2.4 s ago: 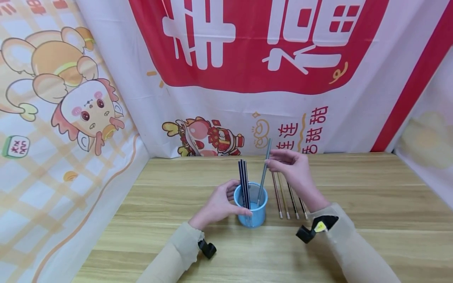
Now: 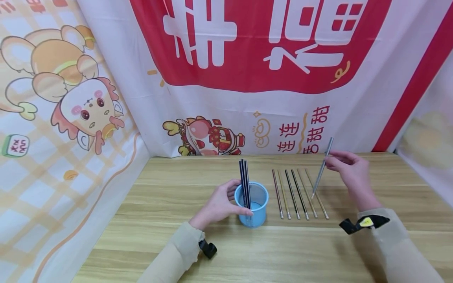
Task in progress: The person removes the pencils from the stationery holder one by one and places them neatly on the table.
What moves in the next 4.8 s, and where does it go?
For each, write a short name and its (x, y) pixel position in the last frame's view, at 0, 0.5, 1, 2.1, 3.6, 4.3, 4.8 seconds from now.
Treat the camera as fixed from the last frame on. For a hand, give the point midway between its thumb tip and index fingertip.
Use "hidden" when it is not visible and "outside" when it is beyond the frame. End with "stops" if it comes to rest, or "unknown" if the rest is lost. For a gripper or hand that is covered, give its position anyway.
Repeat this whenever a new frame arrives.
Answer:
teal pencil: (322, 168) (333, 173) (334, 183) (326, 192) stops
right hand: (323, 153) (331, 155) (326, 165) (316, 177) (321, 156) (295, 155) (272, 162)

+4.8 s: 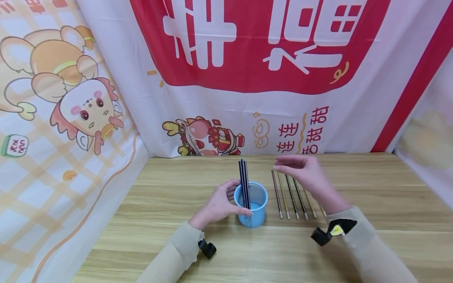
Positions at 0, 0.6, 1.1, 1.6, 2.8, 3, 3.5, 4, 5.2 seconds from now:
dark striped pencil: (248, 184) (248, 184) (248, 184) (248, 184) (249, 185) (250, 184) (254, 182) (261, 176) (292, 157)
right hand: (272, 162) (255, 171) (247, 178) (244, 179) (245, 177) (246, 175) (250, 172) (259, 164) (294, 143)

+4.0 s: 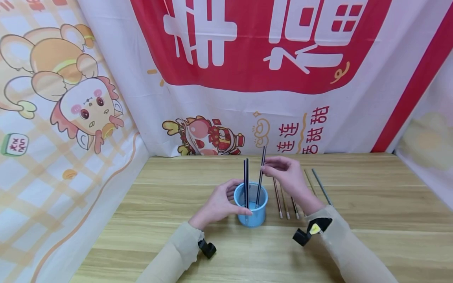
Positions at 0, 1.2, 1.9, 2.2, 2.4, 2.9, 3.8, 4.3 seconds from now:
dark striped pencil: (261, 176) (292, 157) (317, 159) (326, 161) (332, 164) (340, 173) (341, 187) (337, 190)
right hand: (260, 163) (294, 143) (318, 147) (326, 149) (332, 149) (337, 155) (330, 169) (326, 175)

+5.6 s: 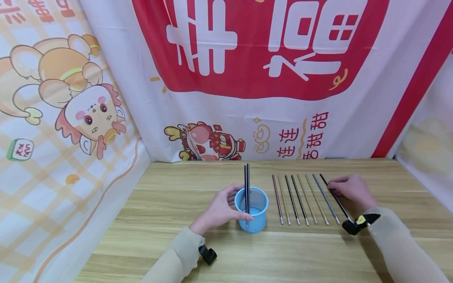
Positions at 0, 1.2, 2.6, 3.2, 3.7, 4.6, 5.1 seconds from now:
right hand: (325, 184) (322, 167) (269, 176) (254, 181) (247, 181) stops

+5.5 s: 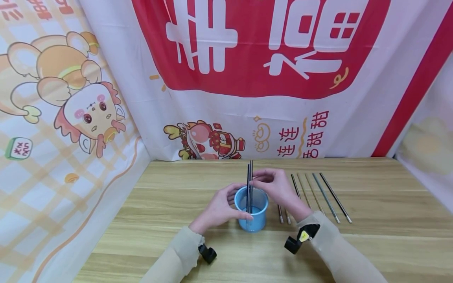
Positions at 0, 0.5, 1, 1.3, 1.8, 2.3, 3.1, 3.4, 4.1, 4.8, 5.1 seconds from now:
black striped pencil: (251, 186) (256, 184) (262, 178) (267, 174) (280, 167) (293, 167) (308, 177) (316, 177) (341, 178) (352, 180) (350, 186)
right hand: (248, 179) (253, 174) (261, 167) (267, 162) (281, 155) (293, 156) (305, 162) (314, 162) (339, 161) (345, 164) (341, 168)

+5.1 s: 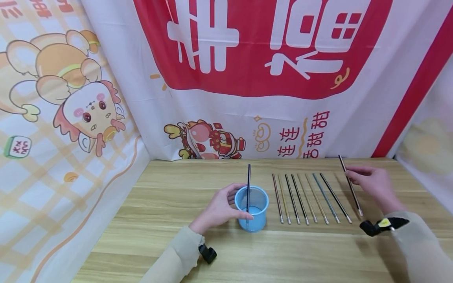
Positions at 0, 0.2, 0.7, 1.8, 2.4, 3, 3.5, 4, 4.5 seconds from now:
black striped pencil: (350, 186) (349, 189) (348, 194) (346, 197) (346, 197) (345, 197) (345, 197) (345, 197) hidden
right hand: (342, 168) (340, 172) (337, 178) (334, 181) (333, 182) (333, 182) (335, 178) (324, 162) (290, 166)

